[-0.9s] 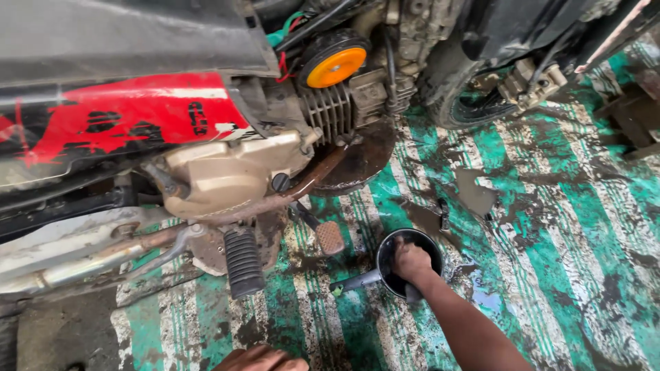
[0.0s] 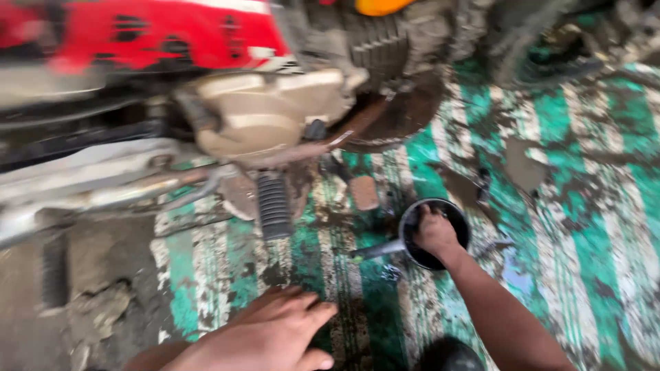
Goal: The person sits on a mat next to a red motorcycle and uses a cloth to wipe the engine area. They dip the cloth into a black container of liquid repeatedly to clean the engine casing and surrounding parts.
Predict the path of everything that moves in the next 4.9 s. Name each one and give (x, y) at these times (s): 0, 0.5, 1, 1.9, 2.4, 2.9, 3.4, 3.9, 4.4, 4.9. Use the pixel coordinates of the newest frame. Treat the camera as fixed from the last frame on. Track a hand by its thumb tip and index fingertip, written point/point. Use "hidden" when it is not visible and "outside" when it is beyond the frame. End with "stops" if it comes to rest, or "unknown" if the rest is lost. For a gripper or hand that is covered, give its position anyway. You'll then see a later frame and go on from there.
small dirty cleaning cloth: hidden hidden hidden (430, 230) (378, 115) (394, 119) (412, 171) (428, 217) (428, 224) (428, 229)
left hand: (329, 356)/(337, 306) (341, 362)/(347, 313) (330, 349)/(330, 324) (331, 353)/(330, 332) (319, 346)/(318, 323) (310, 332)/(317, 322) (317, 350)/(318, 329) (318, 354)/(321, 341) (321, 360)/(330, 335) (316, 351)/(329, 307)
right hand: (412, 235)/(421, 215) (437, 236)/(431, 212) (442, 229)/(443, 228) (429, 242)/(426, 232) (379, 124)/(376, 108) (399, 127)/(398, 112) (459, 236)/(461, 234) (419, 223)/(418, 211) (438, 144)/(444, 146) (419, 240)/(416, 229)

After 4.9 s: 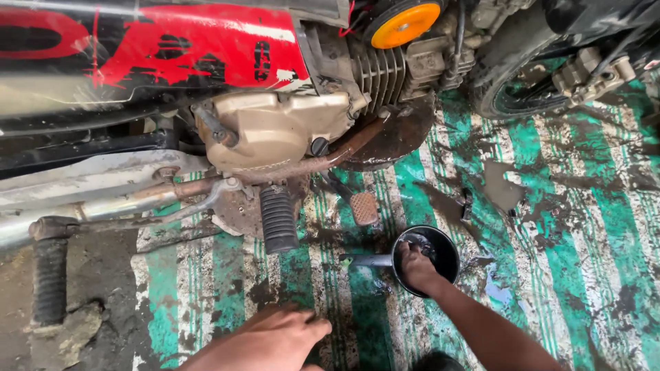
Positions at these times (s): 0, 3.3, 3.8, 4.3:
black plastic dipper with handle: (425, 261) (304, 277) (355, 272) (426, 265)
right hand: (406, 259)/(403, 249) (295, 283)/(301, 270) (384, 294)/(380, 288) (457, 302)/(455, 295)

